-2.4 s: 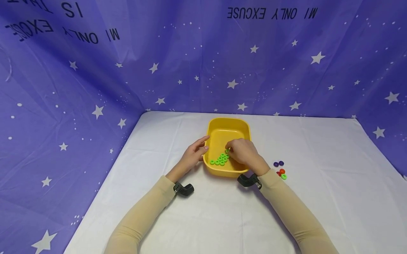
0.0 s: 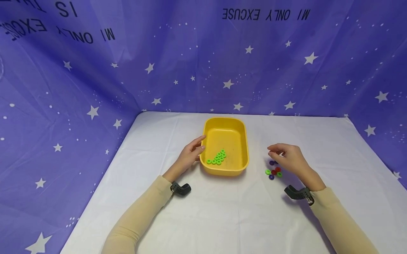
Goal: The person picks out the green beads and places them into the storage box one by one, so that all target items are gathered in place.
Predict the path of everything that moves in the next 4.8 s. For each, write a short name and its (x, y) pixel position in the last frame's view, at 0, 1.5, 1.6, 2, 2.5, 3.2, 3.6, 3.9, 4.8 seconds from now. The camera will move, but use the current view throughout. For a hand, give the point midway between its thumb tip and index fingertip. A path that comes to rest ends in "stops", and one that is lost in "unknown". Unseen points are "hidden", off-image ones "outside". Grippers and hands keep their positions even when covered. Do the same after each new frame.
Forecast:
green ring bead: (279, 174) (279, 174) (281, 172) (282, 171) (282, 165) (254, 149) (237, 146) (229, 148) (223, 155)
right hand: (269, 152) (280, 173) (281, 174) (281, 174) (281, 167) (254, 151) (235, 148) (228, 150) (222, 158)

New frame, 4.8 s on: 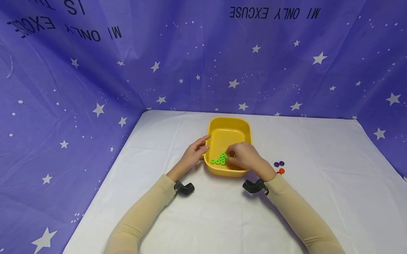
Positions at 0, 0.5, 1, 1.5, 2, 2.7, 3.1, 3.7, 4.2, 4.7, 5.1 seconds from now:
right hand: (226, 158) (228, 161) (228, 162) (227, 161) (228, 151) (260, 149) (270, 162) (274, 174) stops

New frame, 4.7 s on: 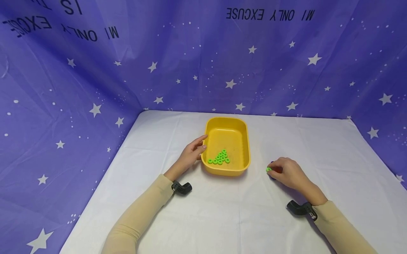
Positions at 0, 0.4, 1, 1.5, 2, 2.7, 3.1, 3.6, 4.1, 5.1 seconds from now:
green ring bead: (268, 169) (268, 169) (269, 163) (256, 148) (236, 141) (222, 143) (224, 148) stops
right hand: (268, 171) (268, 171) (269, 164) (256, 149) (235, 142) (221, 144) (224, 146) (228, 149) (227, 149) (225, 146)

